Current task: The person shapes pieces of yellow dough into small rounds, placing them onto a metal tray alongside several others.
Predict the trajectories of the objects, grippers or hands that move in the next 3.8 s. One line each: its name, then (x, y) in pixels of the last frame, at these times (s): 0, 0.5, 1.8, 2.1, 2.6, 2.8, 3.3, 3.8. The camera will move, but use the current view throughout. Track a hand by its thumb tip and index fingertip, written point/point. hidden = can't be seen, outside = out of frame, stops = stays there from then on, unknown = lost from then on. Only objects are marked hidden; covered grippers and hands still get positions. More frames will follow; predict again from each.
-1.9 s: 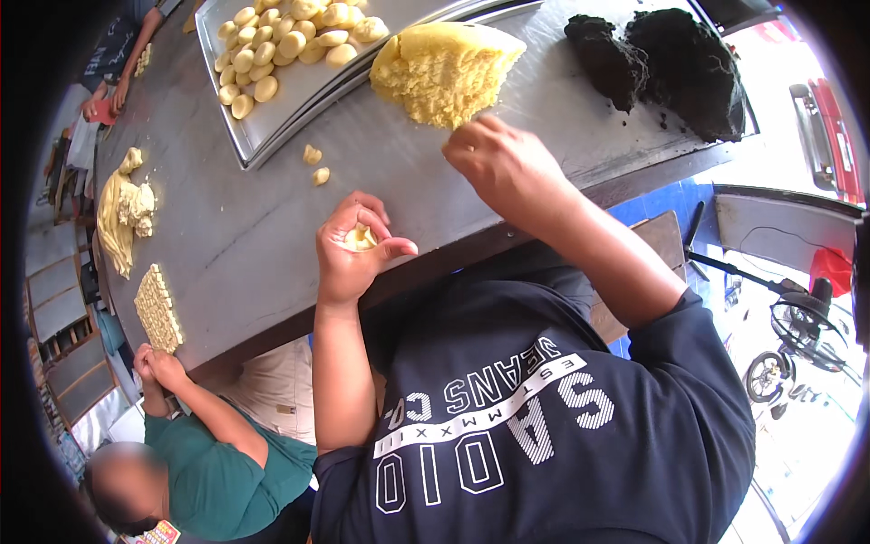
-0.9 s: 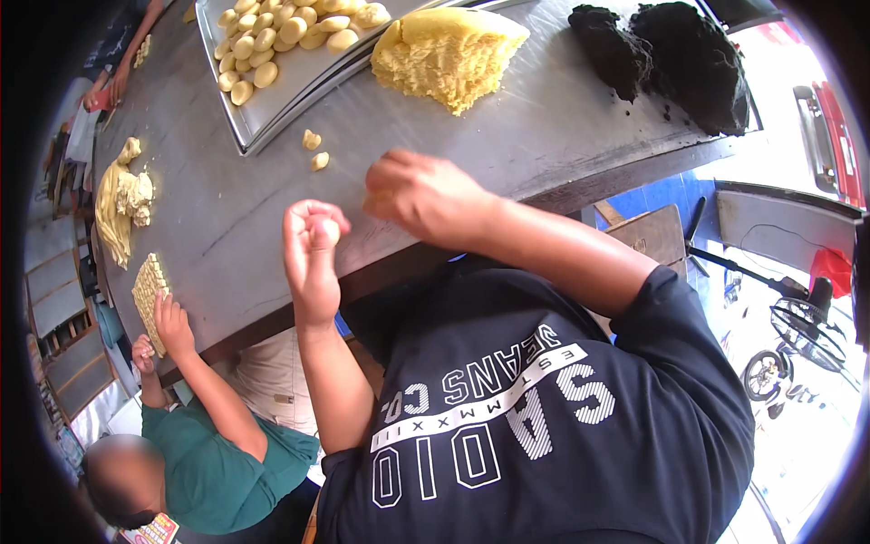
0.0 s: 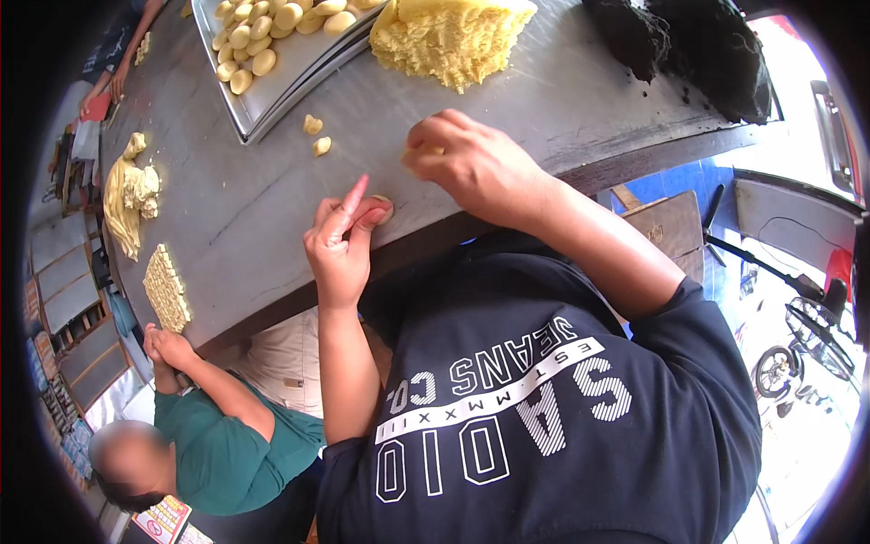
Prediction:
small yellow dough round: (381, 208) (370, 208) hidden (270, 85) stops
small yellow dough piece: (322, 146) (322, 146) (322, 146) (322, 146) (332, 188) (364, 204) (364, 189) hidden
lump of crumbly yellow filling: (419, 154) (460, 134) (467, 122) (468, 104) (475, 113) (478, 114) (485, 117) (492, 121)
left hand: (381, 210)/(369, 174) (386, 218)/(372, 207) (308, 151)/(293, 155) (324, 157)/(303, 149) (338, 198)/(331, 182) (368, 207)/(354, 187) (390, 209)/(382, 183) (428, 104)/(412, 119)
right hand: (435, 174)/(417, 163) (479, 160)/(457, 146) (471, 145)/(465, 127) (467, 129)/(466, 120) (484, 134)/(482, 119) (470, 135)/(468, 119) (479, 143)/(473, 128) (485, 133)/(488, 115)

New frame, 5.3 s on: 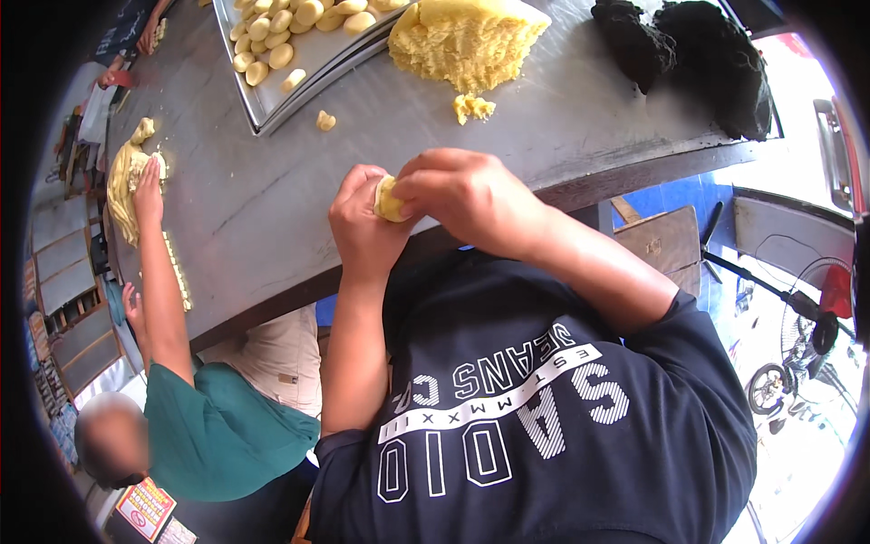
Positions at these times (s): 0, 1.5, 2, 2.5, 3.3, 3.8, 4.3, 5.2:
small yellow dough piece: (387, 200) (373, 205) (399, 205) (400, 206) (396, 211) (372, 213) (392, 192) (391, 206)
lump of crumbly yellow filling: (393, 201) (371, 204) (398, 204) (401, 205) (398, 210) hidden hidden hidden
lump of crumbly yellow filling: hidden hidden hidden hidden hidden hidden (467, 108) (448, 143)
left hand: (424, 197)/(396, 182) (385, 185)/(395, 195) (437, 214)/(403, 195) (453, 221)/(407, 196) (452, 212)/(414, 212) (414, 207)/(392, 218) (399, 197)/(393, 171) (397, 200)/(380, 162)
right hand: (417, 216)/(399, 198) (481, 155)/(479, 151) (468, 153)/(456, 142) (451, 175)/(442, 166) (457, 138)/(443, 117) (479, 99)/(459, 75) (490, 115)/(474, 106) (459, 156)/(448, 142)

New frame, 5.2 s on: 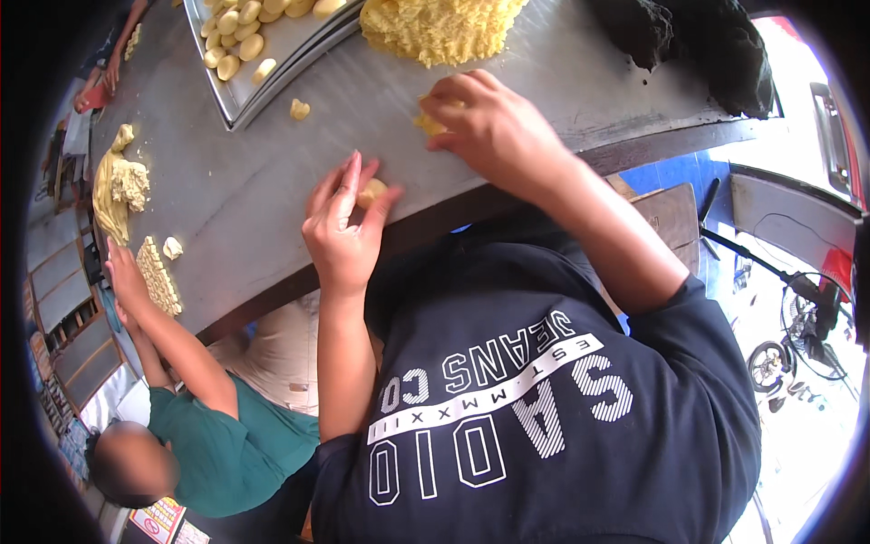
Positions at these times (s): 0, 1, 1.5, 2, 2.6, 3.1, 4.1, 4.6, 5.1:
small yellow dough piece: (371, 193) (370, 186) (380, 190) (375, 204) (341, 188) (273, 40) stops
small yellow dough piece: (299, 109) (299, 109) (299, 109) (299, 109) (299, 109) (310, 112) (322, 180) (357, 184) (355, 182)
lump of crumbly yellow filling: (431, 122) (442, 136) (451, 125) (447, 131) (474, 118) (481, 82) (444, 100) (469, 68) (478, 90)
left hand: (379, 185)/(359, 147) (374, 191)/(367, 192) (371, 143)/(364, 147) (378, 205)/(362, 185) (343, 191)/(302, 150) (307, 125)/(298, 120) (320, 181)/(315, 165) (364, 194)/(356, 176) (379, 197)/(368, 178)
right hand: (443, 135)/(430, 121) (443, 163)/(428, 154) (461, 140)/(440, 129) (465, 141)/(449, 117) (474, 145)/(456, 119) (489, 100)/(489, 82) (459, 112)/(448, 109) (465, 95)/(452, 89) (476, 98)/(478, 82)

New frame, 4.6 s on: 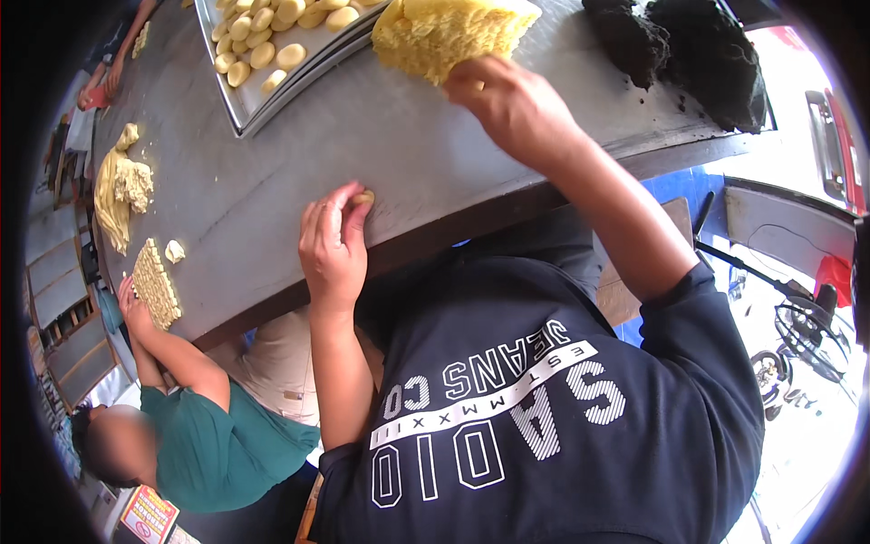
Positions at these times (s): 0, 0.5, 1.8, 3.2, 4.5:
small yellow dough piece: (363, 197) (361, 195) (369, 197) (382, 224) (397, 205)
lump of crumbly yellow filling: (473, 87) (482, 109) (444, 146) (384, 223) (399, 203)
left hand: (369, 207)/(362, 189) (384, 211)/(373, 192) (355, 195)/(350, 195) (440, 223)/(394, 191) (441, 211)/(402, 198)
right hand: (469, 113)/(456, 107) (479, 116)/(482, 101) (456, 152)/(441, 134) (383, 207)/(354, 181) (472, 133)/(474, 126)

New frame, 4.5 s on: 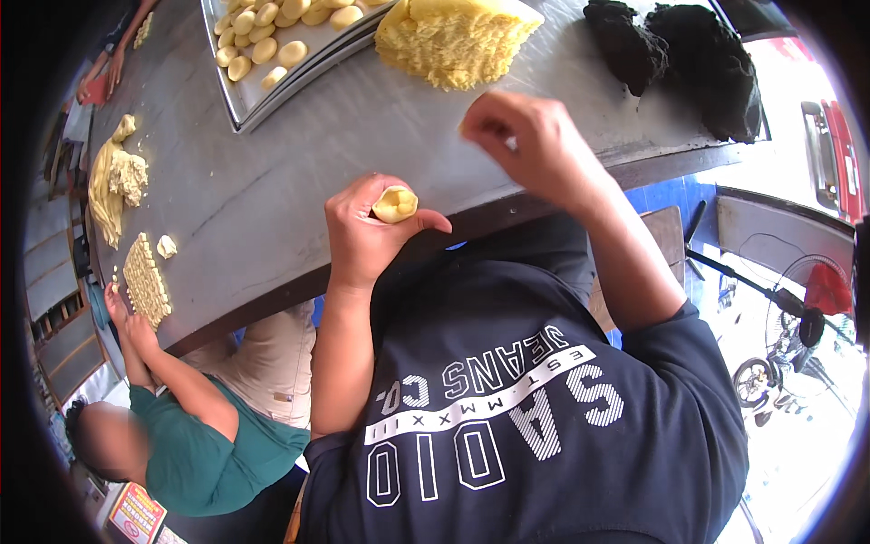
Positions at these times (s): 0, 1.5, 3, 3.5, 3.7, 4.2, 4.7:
small yellow dough piece: (394, 205) (400, 221) (372, 205) (370, 202) (371, 199) (376, 202) (360, 200)
left hand: (438, 213)/(399, 199) (438, 219)/(405, 209) (374, 203)/(365, 169) (372, 204)/(359, 197) (375, 191)/(358, 188) (370, 160)/(356, 165) (377, 213)/(339, 166)
right hand: (473, 135)/(475, 129) (407, 199)/(395, 154) (470, 142)/(465, 121) stops

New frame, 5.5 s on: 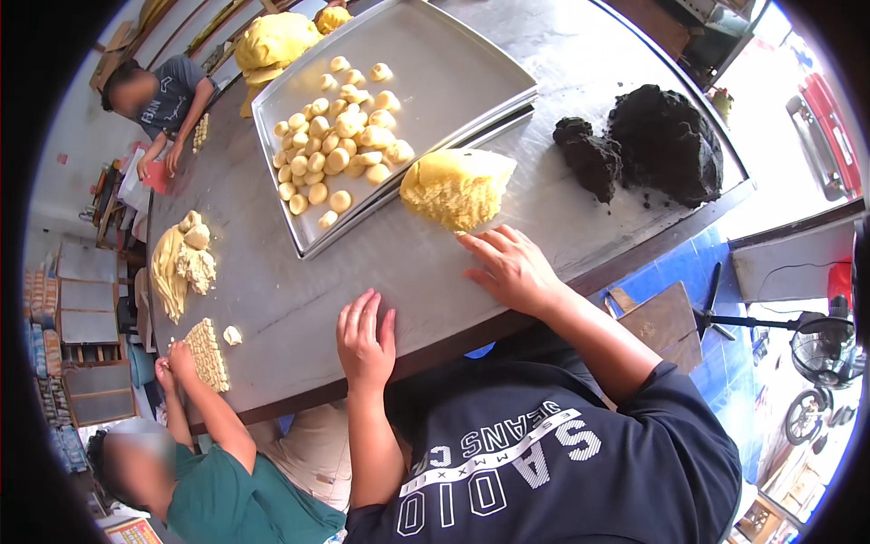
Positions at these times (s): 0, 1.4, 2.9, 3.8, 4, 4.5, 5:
handful of small dough pieces: hidden (410, 20) outside (439, 3) (386, 156) (389, 293) (391, 293)
left hand: (390, 314)/(377, 299) (406, 302)/(388, 287) (431, 370)/(410, 337) (425, 334)/(401, 293) (424, 333)/(407, 295) (319, 427)/(306, 419) (262, 383)/(254, 377)
right hand: (469, 275)/(462, 238) (483, 254)/(476, 225) (433, 6)/outside outside (403, 160)/(379, 151) (426, 311)/(398, 297) (424, 311)/(394, 297)

